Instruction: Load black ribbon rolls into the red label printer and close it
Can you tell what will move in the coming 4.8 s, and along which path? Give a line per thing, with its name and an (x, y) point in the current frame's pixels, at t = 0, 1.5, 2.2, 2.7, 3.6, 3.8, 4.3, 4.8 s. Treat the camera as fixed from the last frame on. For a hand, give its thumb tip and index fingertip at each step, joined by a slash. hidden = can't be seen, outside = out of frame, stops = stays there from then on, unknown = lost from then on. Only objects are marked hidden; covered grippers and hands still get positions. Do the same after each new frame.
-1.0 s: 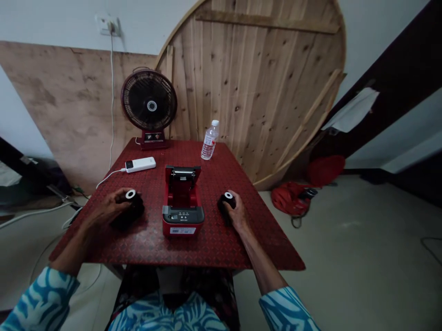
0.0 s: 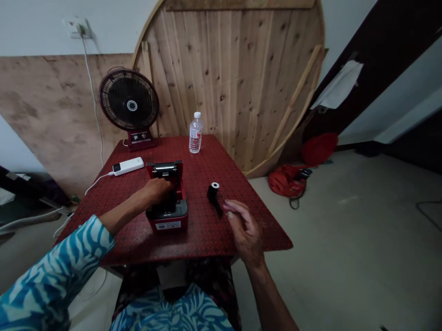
left hand: (168, 196)/(172, 195) (161, 218)/(165, 213) (152, 195)/(149, 182) (150, 207)/(152, 189) (150, 205)/(150, 188) (163, 193)/(171, 190) (169, 198)/(174, 197) (166, 199)/(178, 193)
right hand: (231, 213)/(225, 205) (187, 169)/(180, 173) (183, 193)/(184, 180) (191, 196)/(189, 188) (195, 202)/(190, 196) stops

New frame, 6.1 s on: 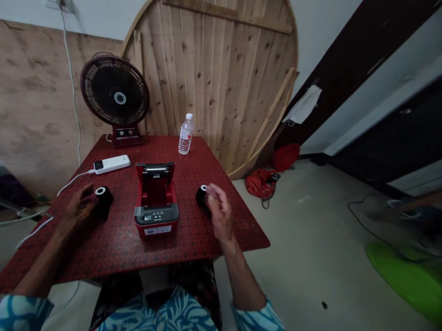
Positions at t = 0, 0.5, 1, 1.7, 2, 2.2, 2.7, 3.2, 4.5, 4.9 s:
black ribbon roll: (202, 194) (203, 196) (179, 225) (167, 217) (167, 217) (168, 219) (161, 223) (150, 213) (154, 196) (156, 192)
right hand: (207, 197)/(208, 186) (204, 197)/(199, 187) (189, 226)/(178, 210) (182, 223)/(178, 202) (183, 223)/(175, 203) (175, 229)/(170, 207) (169, 230)/(161, 207) (191, 227)/(183, 221) (203, 221)/(198, 216) (204, 222)/(198, 217)

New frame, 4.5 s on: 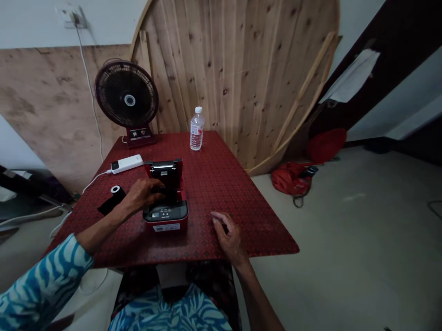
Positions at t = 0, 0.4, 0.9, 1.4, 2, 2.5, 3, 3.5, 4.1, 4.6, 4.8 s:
red label printer: (166, 205) (166, 205) (166, 205) (165, 205) (164, 205) (163, 207) (164, 204) (162, 205) (163, 194) stops
left hand: (163, 196)/(164, 192) (162, 199)/(161, 195) (162, 208)/(165, 208) (163, 229)/(167, 219) (152, 194)/(150, 180) (148, 201)/(150, 187) (147, 209)/(149, 191) (147, 210)/(150, 189) (158, 191)/(168, 189) (167, 197)/(170, 194) (165, 195)/(171, 190)
right hand: (215, 220)/(210, 215) (215, 221)/(210, 216) (210, 213)/(206, 207) (188, 163)/(180, 171) (184, 189)/(181, 181) (187, 192)/(186, 184) (190, 195)/(187, 187) (190, 195)/(187, 188) (206, 206)/(204, 198) (205, 210)/(201, 203) (204, 210)/(201, 202)

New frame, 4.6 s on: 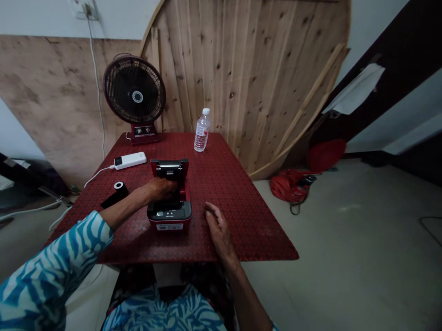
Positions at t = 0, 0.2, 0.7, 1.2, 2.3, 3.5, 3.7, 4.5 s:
black ribbon roll: (120, 190) (120, 190) (120, 190) (120, 190) (167, 198) (179, 222) (175, 212) (162, 183)
black ribbon roll: (172, 193) (172, 192) (196, 207) (220, 200) stops
left hand: (170, 196)/(173, 194) (170, 194)/(175, 189) (195, 212)/(196, 203) (109, 184)/(110, 181) (167, 203)/(171, 190) (181, 228)/(195, 213) (182, 239)/(202, 221) (165, 196)/(161, 187)
right hand: (208, 212)/(204, 204) (207, 212)/(204, 204) (198, 214)/(199, 197) (220, 197)/(223, 191) (238, 218)/(237, 209) (195, 237)/(187, 217) (191, 234)/(183, 224) (200, 226)/(198, 209)

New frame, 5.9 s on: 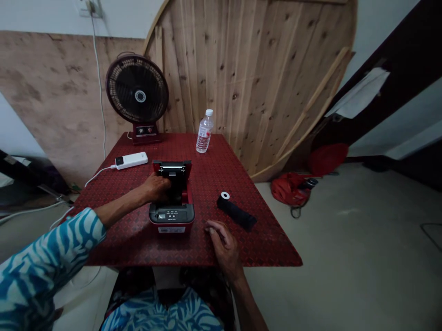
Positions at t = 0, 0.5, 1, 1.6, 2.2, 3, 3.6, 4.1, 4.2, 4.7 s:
left hand: (166, 200)/(164, 197) (166, 193)/(168, 191) (165, 222)/(170, 219) (159, 225)/(167, 225) (151, 216)/(156, 207) (157, 196)/(156, 181) (140, 195)/(146, 187) (134, 212)/(131, 201) (132, 212)/(129, 201) (129, 212)/(127, 200)
right hand: (211, 229)/(206, 224) (210, 229)/(205, 224) (208, 229)/(203, 224) (192, 158)/(182, 163) (190, 199)/(187, 186) (190, 198)/(193, 182) (209, 201)/(207, 190) (260, 229)/(263, 218) (254, 229)/(257, 218) (253, 228)/(252, 219)

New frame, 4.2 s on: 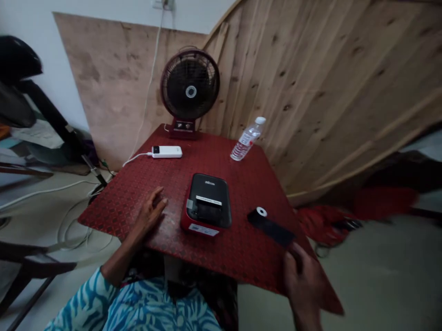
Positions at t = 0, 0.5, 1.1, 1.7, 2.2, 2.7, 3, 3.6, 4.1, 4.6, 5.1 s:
left hand: (167, 200)/(164, 189) (164, 199)/(161, 186) (167, 199)/(166, 190) (168, 201)/(170, 195) (169, 201)/(169, 195) (169, 202)/(169, 195) (170, 202)/(170, 196) (171, 202)/(171, 196) (190, 196)/(190, 185) (191, 201)/(190, 185) (191, 201)/(191, 185)
right hand: (291, 257)/(294, 246) (290, 256)/(289, 246) (309, 268)/(314, 257) (311, 269)/(319, 258) (339, 272)/(359, 263) (247, 240)/(246, 225) (281, 232)/(282, 219) (258, 217)/(258, 208) (257, 217)/(257, 207) (227, 220)/(227, 201) (218, 226)/(211, 220)

